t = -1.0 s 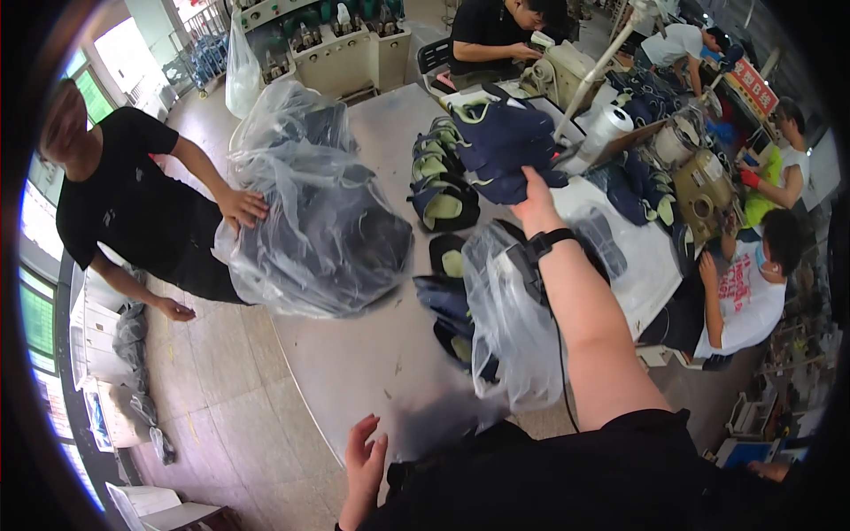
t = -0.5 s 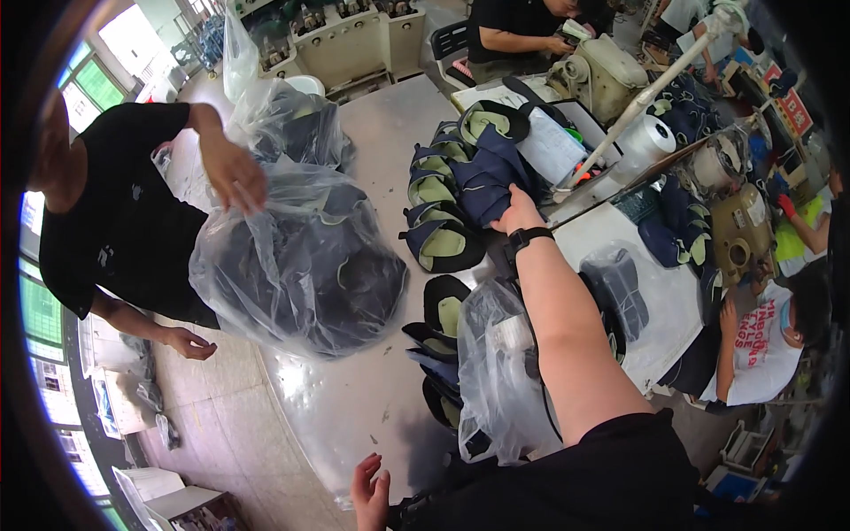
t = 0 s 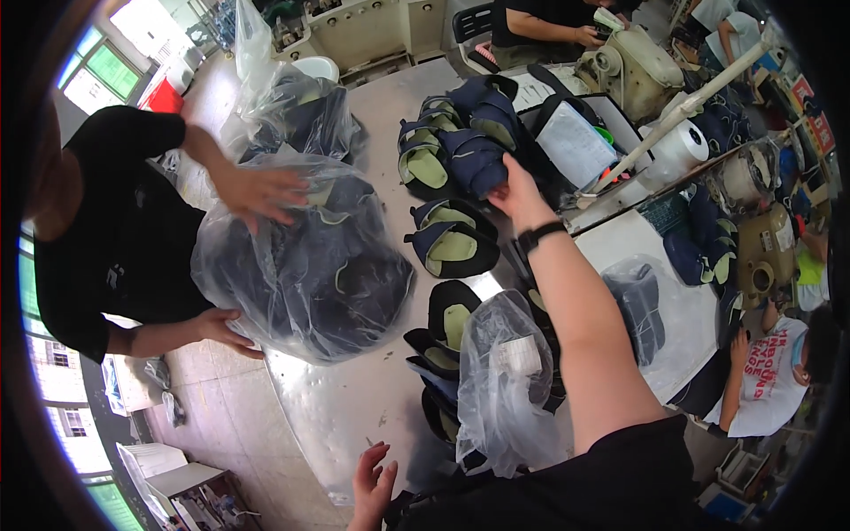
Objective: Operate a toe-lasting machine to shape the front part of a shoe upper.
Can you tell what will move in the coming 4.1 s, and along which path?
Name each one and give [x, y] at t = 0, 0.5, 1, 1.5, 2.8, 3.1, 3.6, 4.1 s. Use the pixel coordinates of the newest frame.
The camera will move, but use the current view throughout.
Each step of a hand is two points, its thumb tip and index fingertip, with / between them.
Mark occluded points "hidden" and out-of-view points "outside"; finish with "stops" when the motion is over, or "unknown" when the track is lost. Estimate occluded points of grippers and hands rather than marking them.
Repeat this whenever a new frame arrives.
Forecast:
left hand: [393, 465]/[385, 450] [395, 461]/[386, 445] [388, 469]/[379, 455] [385, 472]/[374, 456] [369, 501]/[369, 483] [379, 506]/[380, 486] [398, 518]/[400, 498] outside
right hand: [503, 152]/[493, 164] [449, 228]/[439, 212] [444, 211]/[433, 195] [467, 205]/[465, 197] [397, 477]/[393, 426] [420, 517]/[420, 493] [460, 517]/[458, 507] outside

